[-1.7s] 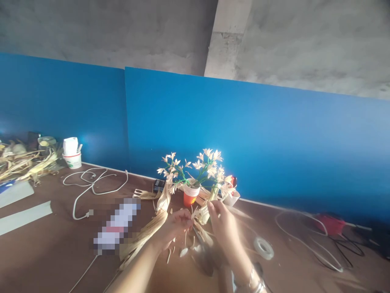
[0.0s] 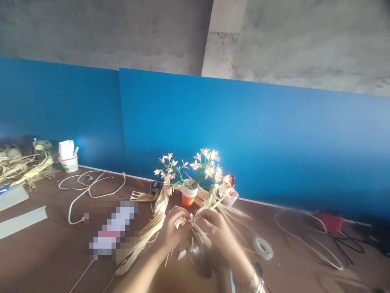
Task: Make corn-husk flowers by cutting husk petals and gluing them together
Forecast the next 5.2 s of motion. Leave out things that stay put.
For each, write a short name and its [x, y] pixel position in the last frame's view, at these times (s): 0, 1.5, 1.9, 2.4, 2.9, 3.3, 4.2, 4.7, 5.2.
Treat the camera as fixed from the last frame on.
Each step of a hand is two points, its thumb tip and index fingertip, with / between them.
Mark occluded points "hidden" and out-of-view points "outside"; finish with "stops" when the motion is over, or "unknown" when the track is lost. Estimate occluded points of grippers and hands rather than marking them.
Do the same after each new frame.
small corn-husk flower: [191, 219] [192, 214] [192, 211] [193, 212] [193, 211] [193, 212] [193, 218] [188, 212] [184, 207]
black hot glue gun: [253, 269] [253, 269] [241, 238] [203, 237] [202, 237] [202, 237] [217, 223] [226, 240] [237, 265]
left hand: [192, 222]/[191, 223] [190, 217]/[190, 220] [189, 217]/[190, 222] [189, 219]/[190, 223] [188, 220]/[190, 224] [188, 219]/[189, 224] [191, 220]/[193, 223] [193, 224]/[194, 229] [184, 210]/[183, 212]

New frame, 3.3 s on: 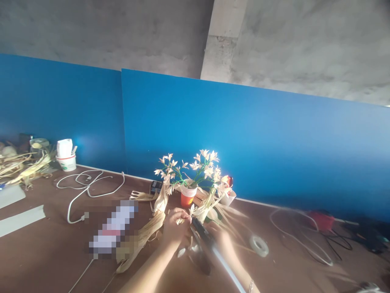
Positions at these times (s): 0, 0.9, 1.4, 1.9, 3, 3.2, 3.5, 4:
small corn-husk flower: [193, 211] [192, 217] [188, 211] [183, 206] [190, 211] [191, 211] stops
black hot glue gun: [203, 234] [217, 219] [225, 234] [246, 263] stops
left hand: [188, 218]/[189, 223] [190, 219]/[192, 222] [192, 223]/[193, 228] [183, 209]/[182, 212] [193, 216]/[190, 218] [194, 216]/[190, 218] [195, 217]/[192, 219] [195, 214]/[193, 221]
right hand: [200, 237]/[199, 242] [206, 225]/[205, 226] [228, 245]/[219, 229] unknown

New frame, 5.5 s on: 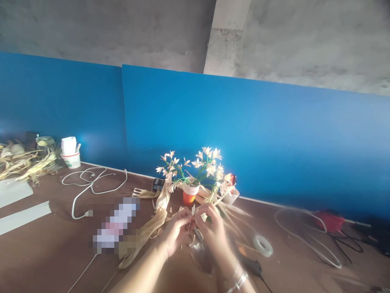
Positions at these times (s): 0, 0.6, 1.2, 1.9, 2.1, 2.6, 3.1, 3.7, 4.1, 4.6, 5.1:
right hand: [199, 215]/[199, 218] [200, 210]/[198, 211] [196, 211]/[196, 217] [198, 210]/[196, 221] [196, 214]/[196, 222] [197, 215]/[199, 223] [196, 219]/[194, 219] [195, 222]/[191, 222] [195, 211]/[196, 219] [199, 209]/[199, 215] [195, 210]/[196, 217]

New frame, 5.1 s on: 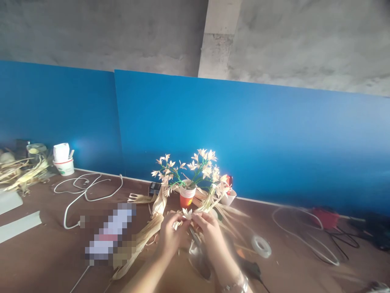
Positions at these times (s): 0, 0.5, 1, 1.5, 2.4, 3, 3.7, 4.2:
black hot glue gun: [247, 265] [247, 265] [247, 265] [247, 265] [247, 265] [222, 236] [203, 236] [203, 236]
left hand: [187, 219]/[187, 224] [187, 219]/[188, 222] [188, 220]/[189, 226] [194, 223]/[193, 228] [187, 218]/[187, 222] stops
right hand: [192, 213]/[193, 220] [192, 214]/[193, 221] [193, 212]/[193, 219] [192, 217]/[196, 222] [238, 251]/[229, 233] [220, 237]/[216, 240] [197, 234]/[197, 234] [198, 235]/[197, 234]

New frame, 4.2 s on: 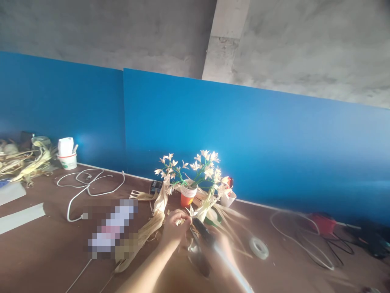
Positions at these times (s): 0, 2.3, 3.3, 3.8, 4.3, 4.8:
black hot glue gun: [204, 234] [247, 267] stops
right hand: [198, 234]/[197, 233] [234, 255]/[222, 241] [198, 219]/[198, 220] [199, 224]/[194, 229] [199, 220]/[198, 221] [201, 217]/[194, 214]

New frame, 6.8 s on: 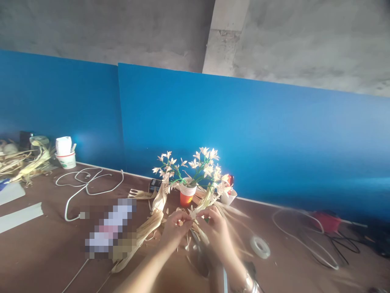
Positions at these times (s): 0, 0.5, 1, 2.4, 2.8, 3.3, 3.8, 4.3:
right hand: [198, 216]/[196, 218] [199, 218]/[196, 220] [199, 218]/[197, 220] [197, 217]/[200, 228] [195, 220]/[197, 230] [197, 225]/[201, 233] [194, 224]/[201, 235] [194, 227]/[197, 235]

